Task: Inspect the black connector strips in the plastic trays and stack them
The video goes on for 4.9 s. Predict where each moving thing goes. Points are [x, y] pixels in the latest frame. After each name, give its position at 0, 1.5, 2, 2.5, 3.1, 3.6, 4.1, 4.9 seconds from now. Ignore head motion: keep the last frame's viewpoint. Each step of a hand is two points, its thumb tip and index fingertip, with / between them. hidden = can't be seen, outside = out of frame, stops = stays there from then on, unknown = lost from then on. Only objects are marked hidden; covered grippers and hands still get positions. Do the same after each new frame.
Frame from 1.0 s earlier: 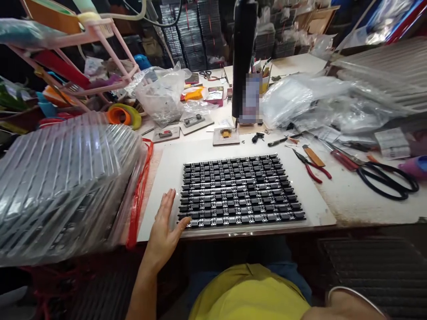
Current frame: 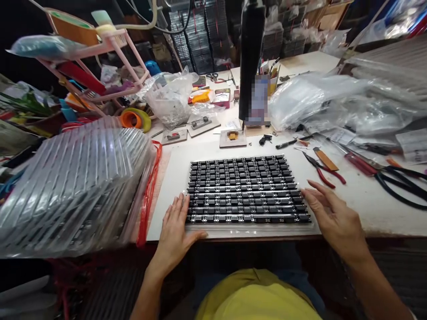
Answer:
left hand: [204, 227]/[188, 195] [204, 225]/[196, 198] [201, 222]/[186, 193] [201, 216]/[182, 192] [202, 220]/[190, 193] [203, 220]/[191, 193] [204, 219]/[179, 191] [201, 173]/[192, 159]
right hand: [309, 199]/[309, 184] [283, 205]/[282, 183] [293, 222]/[306, 188] [294, 219]/[313, 187] [285, 220]/[296, 192] [287, 219]/[297, 195] [288, 219]/[303, 188] [290, 219]/[300, 192]

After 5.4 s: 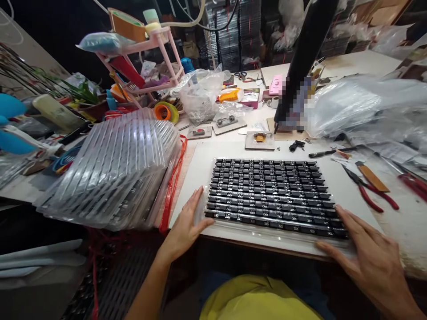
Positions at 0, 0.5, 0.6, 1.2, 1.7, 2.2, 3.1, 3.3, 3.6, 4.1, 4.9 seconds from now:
plastic tray of black connector strips: [270, 196] [277, 198] [281, 201] [279, 205] [276, 206] [276, 200] [268, 188] [270, 189] [275, 190] [276, 192] [276, 193]
left hand: [212, 216]/[202, 188] [222, 225]/[211, 194] [225, 227]/[214, 196] [221, 238]/[211, 209] [221, 238]/[210, 208] [223, 235]/[213, 202] [227, 204]/[212, 184] [238, 206]/[220, 182] [230, 204]/[217, 181] [211, 202]/[199, 184] [213, 199]/[202, 179]
right hand: [325, 235]/[339, 207] [332, 243]/[348, 211] [338, 247]/[356, 216] [344, 255]/[367, 224] [345, 258]/[370, 224] [340, 251]/[360, 214] [342, 217]/[346, 198] [337, 216]/[344, 198] [337, 218]/[344, 199] [337, 218]/[343, 199] [338, 223]/[352, 198]

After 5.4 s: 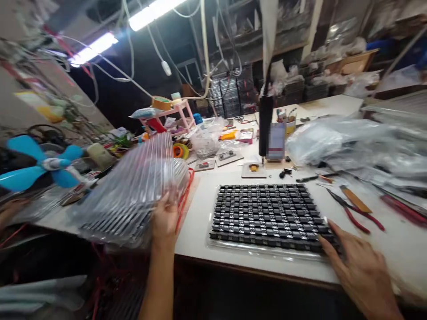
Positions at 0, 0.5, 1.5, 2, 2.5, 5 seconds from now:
plastic tray of black connector strips: [266, 217] [262, 217] [258, 215] [303, 278] outside hidden
clear ribbed plastic tray lid: [130, 182] [257, 217] [259, 213] [314, 280] outside hidden
left hand: [167, 195]/[167, 186] [201, 226]/[198, 218] [215, 208]/[216, 199] unknown

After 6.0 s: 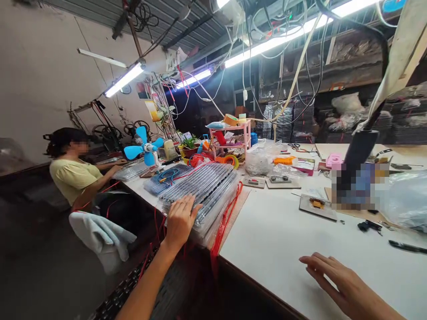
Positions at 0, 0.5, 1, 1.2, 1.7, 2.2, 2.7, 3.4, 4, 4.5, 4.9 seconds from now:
plastic tray of black connector strips: [199, 184] [199, 184] [196, 192] [191, 195] [250, 254] [337, 269] [338, 261] [337, 258] [342, 259] [355, 316] [358, 256]
left hand: [200, 205]/[196, 196] [167, 207]/[167, 202] [166, 208]/[161, 201] [160, 207]/[156, 201] [192, 237]/[200, 223] [262, 236]/[259, 231] [263, 236]/[262, 223] [256, 213]/[252, 203] [266, 236]/[267, 224] [237, 266]/[258, 251] unknown
right hand: [310, 272]/[297, 261] [257, 203]/[256, 204] [227, 170]/[228, 168] [229, 174]/[232, 176] [322, 255]/[300, 241] outside outside/[415, 285] outside/[418, 289] outside/[414, 285] outside outside

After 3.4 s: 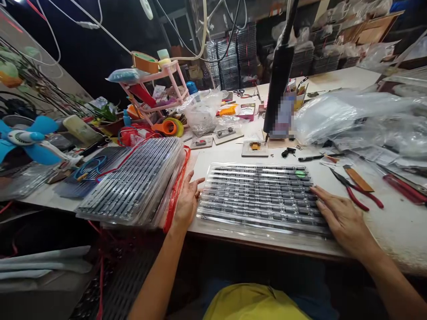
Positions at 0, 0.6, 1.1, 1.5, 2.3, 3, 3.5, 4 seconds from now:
plastic tray of black connector strips: [260, 197] [266, 195] [273, 236] [273, 197] [270, 206] stops
clear ribbed plastic tray lid: hidden hidden hidden [255, 196] [264, 205] stops
left hand: [196, 181]/[194, 171] [212, 196]/[213, 184] [191, 233]/[205, 214] unknown
right hand: [318, 203]/[309, 189] [316, 200]/[308, 187] [376, 261]/[334, 223] [386, 210]/[353, 195] [298, 179]/[291, 171] [303, 179]/[299, 182] [308, 176]/[302, 178] [310, 170]/[309, 176]

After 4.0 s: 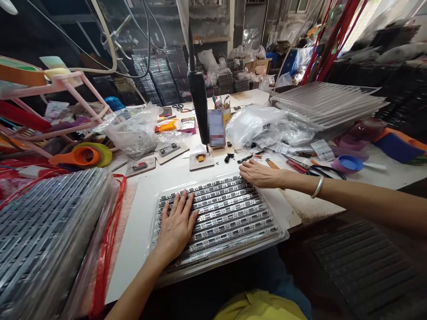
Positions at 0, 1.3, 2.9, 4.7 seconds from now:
plastic tray of black connector strips: [216, 221] [216, 221] [216, 221] [218, 210]
clear ribbed plastic tray lid: [216, 219] [225, 215] [233, 177] [276, 162]
left hand: [196, 211]/[193, 193] [194, 211]/[192, 195] [136, 275]/[145, 260] [179, 196]/[187, 198]
right hand: [246, 172]/[247, 177] [253, 189]/[251, 193] [283, 184]/[272, 177] [303, 189]/[295, 184]

